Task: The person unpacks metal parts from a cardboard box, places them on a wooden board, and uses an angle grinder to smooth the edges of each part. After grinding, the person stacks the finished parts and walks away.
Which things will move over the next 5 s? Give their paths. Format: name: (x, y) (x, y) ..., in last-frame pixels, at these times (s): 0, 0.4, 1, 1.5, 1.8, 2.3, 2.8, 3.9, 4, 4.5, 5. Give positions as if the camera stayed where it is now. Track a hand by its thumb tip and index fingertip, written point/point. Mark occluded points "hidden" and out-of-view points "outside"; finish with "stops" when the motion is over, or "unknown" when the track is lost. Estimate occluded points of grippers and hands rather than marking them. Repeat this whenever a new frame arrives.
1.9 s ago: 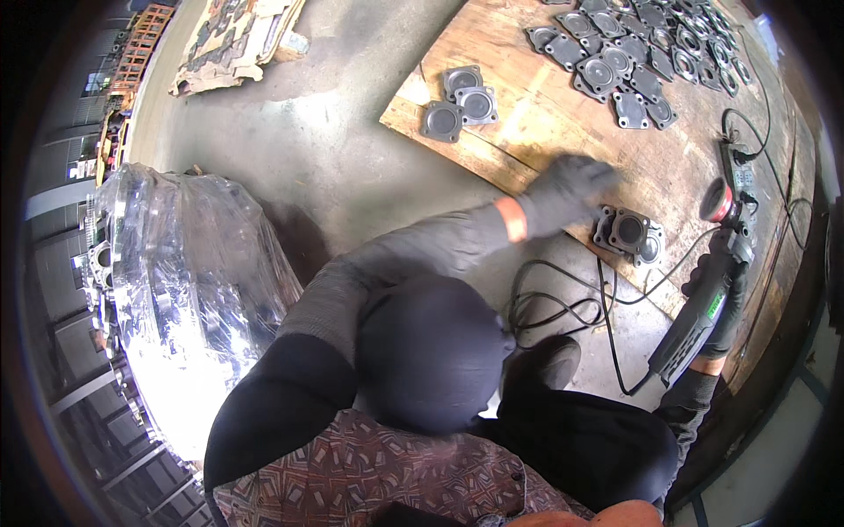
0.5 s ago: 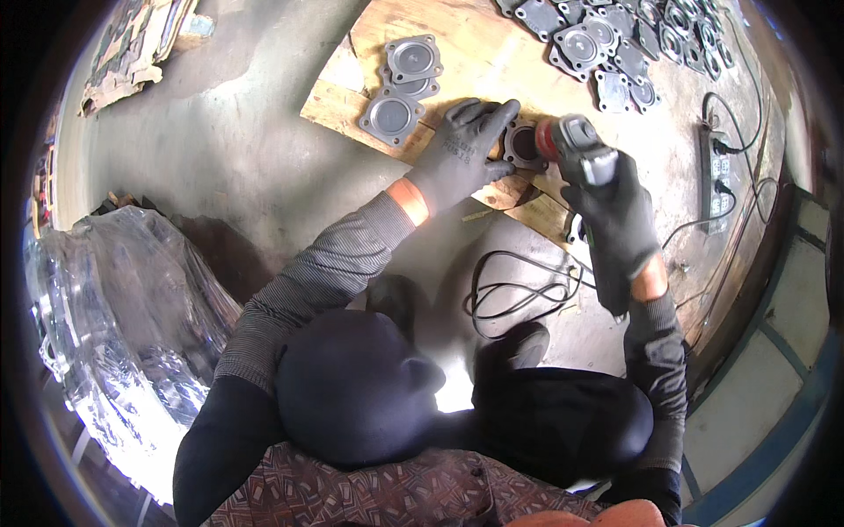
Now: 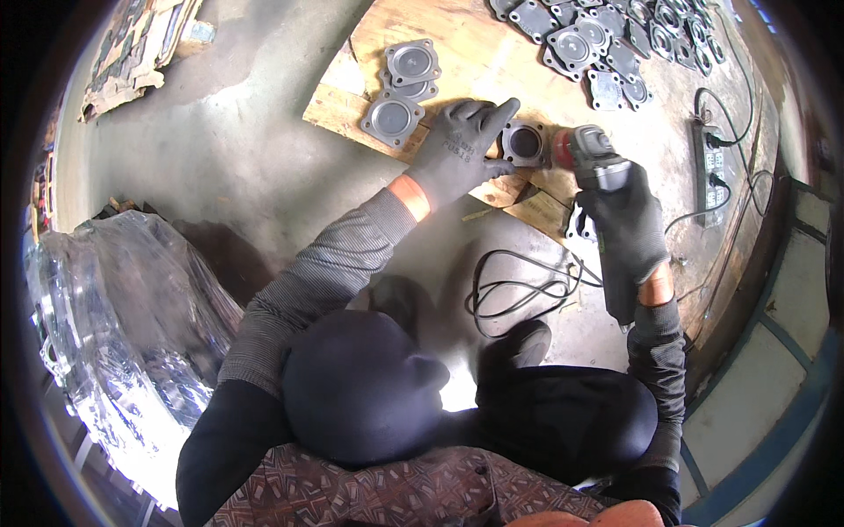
angle grinder with red wheel: (608, 195) (599, 214) (616, 214) (598, 217) (598, 212) (581, 210) (608, 220) (658, 271) (661, 268) (647, 252) (614, 215)
square metal cover plate: (525, 142) (529, 151) (524, 147) (524, 147) (522, 144) (522, 146) (522, 145) (602, 210) (600, 217) (584, 228) (584, 228)
square metal cover plate: (392, 117) (392, 117) (392, 117) (392, 117) (392, 117) (392, 117) (392, 117) (392, 117) (392, 117) (402, 121) (545, 155)
left hand: (507, 167)/(512, 105) (516, 162)/(535, 118) (508, 176)/(506, 114) (509, 157)/(527, 117) (506, 161)/(526, 113) (499, 165)/(522, 109) (502, 164)/(523, 109) (570, 223)/(591, 160) (578, 233)/(599, 170) (410, 140)/(381, 95) (522, 179)/(538, 120)
right hand: (581, 194)/(604, 174) (578, 213)/(602, 184) (594, 214)/(615, 189) (577, 225)/(597, 192) (575, 224)/(599, 187) (558, 226)/(584, 185) (583, 226)/(609, 191) (665, 261)/(664, 246) (665, 261)/(664, 245) (653, 243)/(654, 228) (591, 220)/(613, 188)

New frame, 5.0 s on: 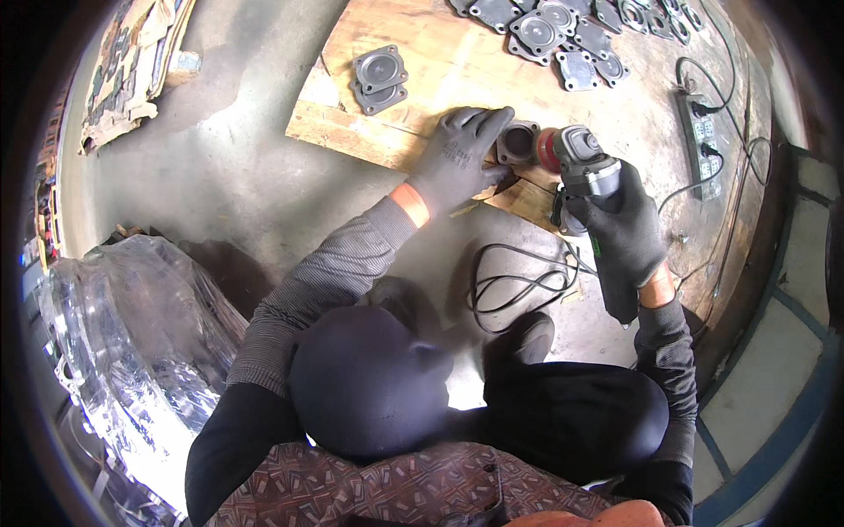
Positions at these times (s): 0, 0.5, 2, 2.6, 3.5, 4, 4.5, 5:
angle grinder with red wheel: (599, 195) (585, 180) (573, 160) (594, 191) (548, 147) (632, 204) (649, 217) (633, 205)
square metal cover plate: (518, 142) (517, 143) (504, 119) (493, 131) (488, 130) (486, 129) (541, 165) (541, 165)
square metal cover plate: (378, 69) (378, 69) (378, 69) (378, 69) (378, 69) (378, 69) (381, 72) (467, 148)
left hand: (504, 170)/(512, 109) (500, 172)/(507, 108) (494, 150)/(484, 86) (478, 146)/(492, 95) (485, 163)/(470, 100) (478, 156)/(473, 97) (407, 92)/(391, 49) (437, 128)/(453, 109)
right hand: (575, 202)/(596, 168) (556, 191)/(579, 159) (550, 170)/(573, 142) (572, 194)/(591, 167) (527, 162)/(556, 132) (620, 192)/(627, 168) (651, 204)/(649, 183) (627, 194)/(633, 169)

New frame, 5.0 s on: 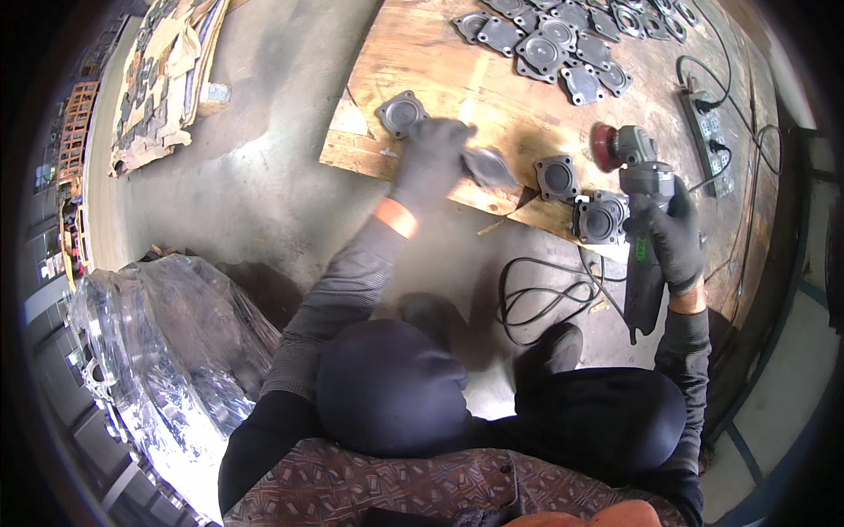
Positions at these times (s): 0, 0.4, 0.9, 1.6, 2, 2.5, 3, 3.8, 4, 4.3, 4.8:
angle grinder with red wheel: (646, 208) (635, 213) (633, 221) (618, 197) (575, 179) (550, 158) (582, 182) (603, 186) (592, 186) (562, 184) (539, 161)
square metal cover plate: (488, 167) (488, 233) (462, 235) (494, 144) (495, 144) (493, 147) (487, 151) (489, 151) (477, 139) (474, 142) (473, 146)
left hand: (459, 151)/(472, 132) (476, 231)/(482, 209) (463, 249)/(472, 232) (491, 135)/(488, 111) (493, 174)/(470, 128) (493, 176)/(471, 130) (490, 183)/(464, 134) (478, 173)/(491, 125) (480, 173)/(466, 121) (474, 166)/(460, 126) (465, 164)/(455, 127)
right hand: (639, 198)/(643, 174) (624, 197)/(630, 175) (626, 212)/(631, 186) (601, 193)/(609, 169) (552, 181)/(573, 151) (528, 170)/(546, 141) (557, 185)/(577, 155) (577, 183)/(599, 158) (566, 189)/(591, 161) (540, 196)/(559, 159) (520, 173)/(538, 136)

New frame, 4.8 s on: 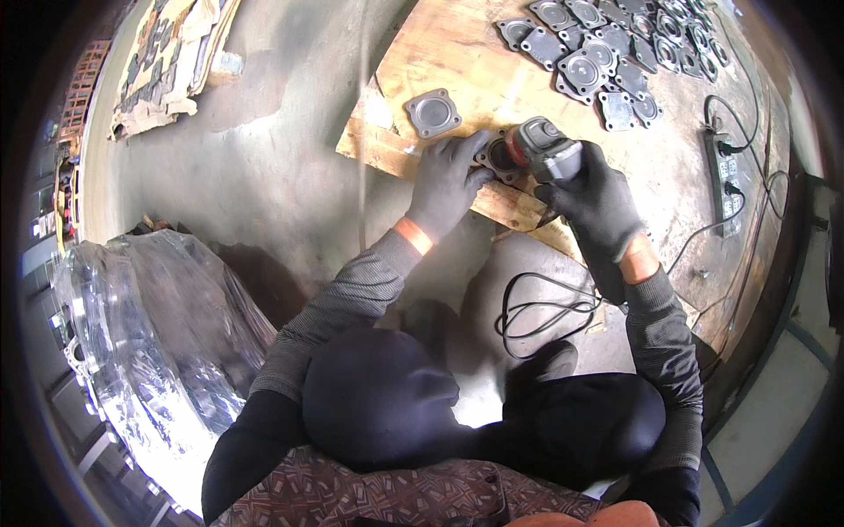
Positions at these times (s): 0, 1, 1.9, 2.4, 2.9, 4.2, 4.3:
angle grinder with red wheel: (566, 182) (584, 215) (574, 197) (643, 233) (565, 184) (546, 184) (575, 192)
square metal cover plate: (500, 155) (502, 154) (498, 154) (501, 156) (492, 154) (529, 120) (529, 120)
left hand: (487, 173)/(484, 133) (487, 174)/(489, 127) (488, 173)/(489, 121) (488, 176)/(483, 118) (484, 174)/(489, 118) (438, 150)/(446, 128) (441, 129)/(449, 106)
right hand: (546, 192)/(567, 156) (560, 226)/(582, 185) (552, 205)/(575, 169) (629, 228)/(640, 201) (546, 203)/(565, 164) (527, 203)/(546, 159) (555, 210)/(568, 170)

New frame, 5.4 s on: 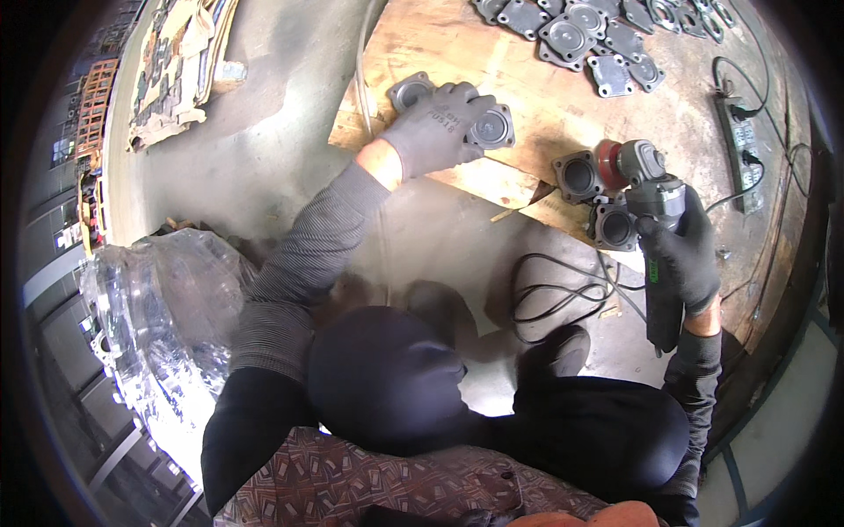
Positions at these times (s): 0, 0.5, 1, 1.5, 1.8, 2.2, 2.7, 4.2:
angle grinder with red wheel: (657, 221) (647, 216) (631, 197) (638, 197) (631, 192) (563, 150) (552, 147) (653, 207)
square metal cover plate: (489, 126) (470, 125) (484, 124) (492, 123) (493, 122) (491, 122) (491, 125) (600, 166)
left hand: (478, 147)/(495, 104) (466, 152)/(470, 103) (507, 164)/(475, 105) (488, 147)/(494, 93) (491, 152)/(490, 92) (486, 147)/(483, 85) (488, 146)/(483, 79) (481, 123)/(471, 84)
right hand: (642, 222)/(652, 184) (632, 217)/(638, 181) (610, 198)/(623, 162) (618, 191)/(630, 163) (609, 192)/(621, 159) (542, 169)/(563, 130) (533, 169)/(555, 130) (637, 211)/(646, 170)

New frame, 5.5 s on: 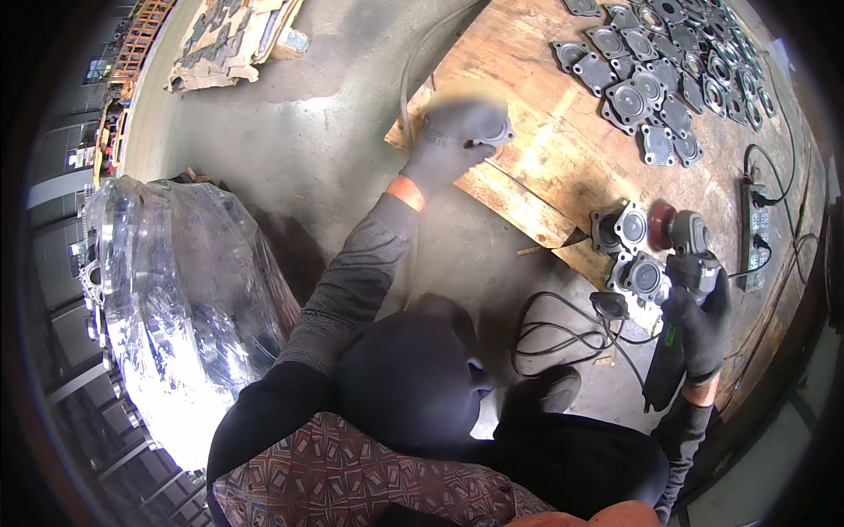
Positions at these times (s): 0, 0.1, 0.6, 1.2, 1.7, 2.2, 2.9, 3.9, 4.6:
angle grinder with red wheel: (687, 292) (679, 283) (622, 240) (614, 222) (607, 204) (592, 206) (650, 242) (646, 245) (631, 221)
square metal cover plate: (491, 126) (517, 146) (554, 170) (552, 170) (543, 165) (543, 165) (567, 170) (563, 180) (563, 173)
left hand: (494, 157)/(488, 106) (516, 173)/(514, 119) (541, 202)/(552, 144) (540, 198)/(548, 139) (524, 178)/(520, 126) (495, 156)/(489, 120) (563, 190)/(572, 142) (550, 184)/(545, 142) (551, 197)/(549, 144)
right hand: (677, 292)/(689, 258) (667, 284)/(678, 247) (600, 242)/(626, 209) (588, 221)/(615, 196) (583, 205)/(608, 181) (570, 217)/(596, 187) (631, 235)/(650, 211) (623, 238)/(641, 214) (610, 225)/(629, 204)

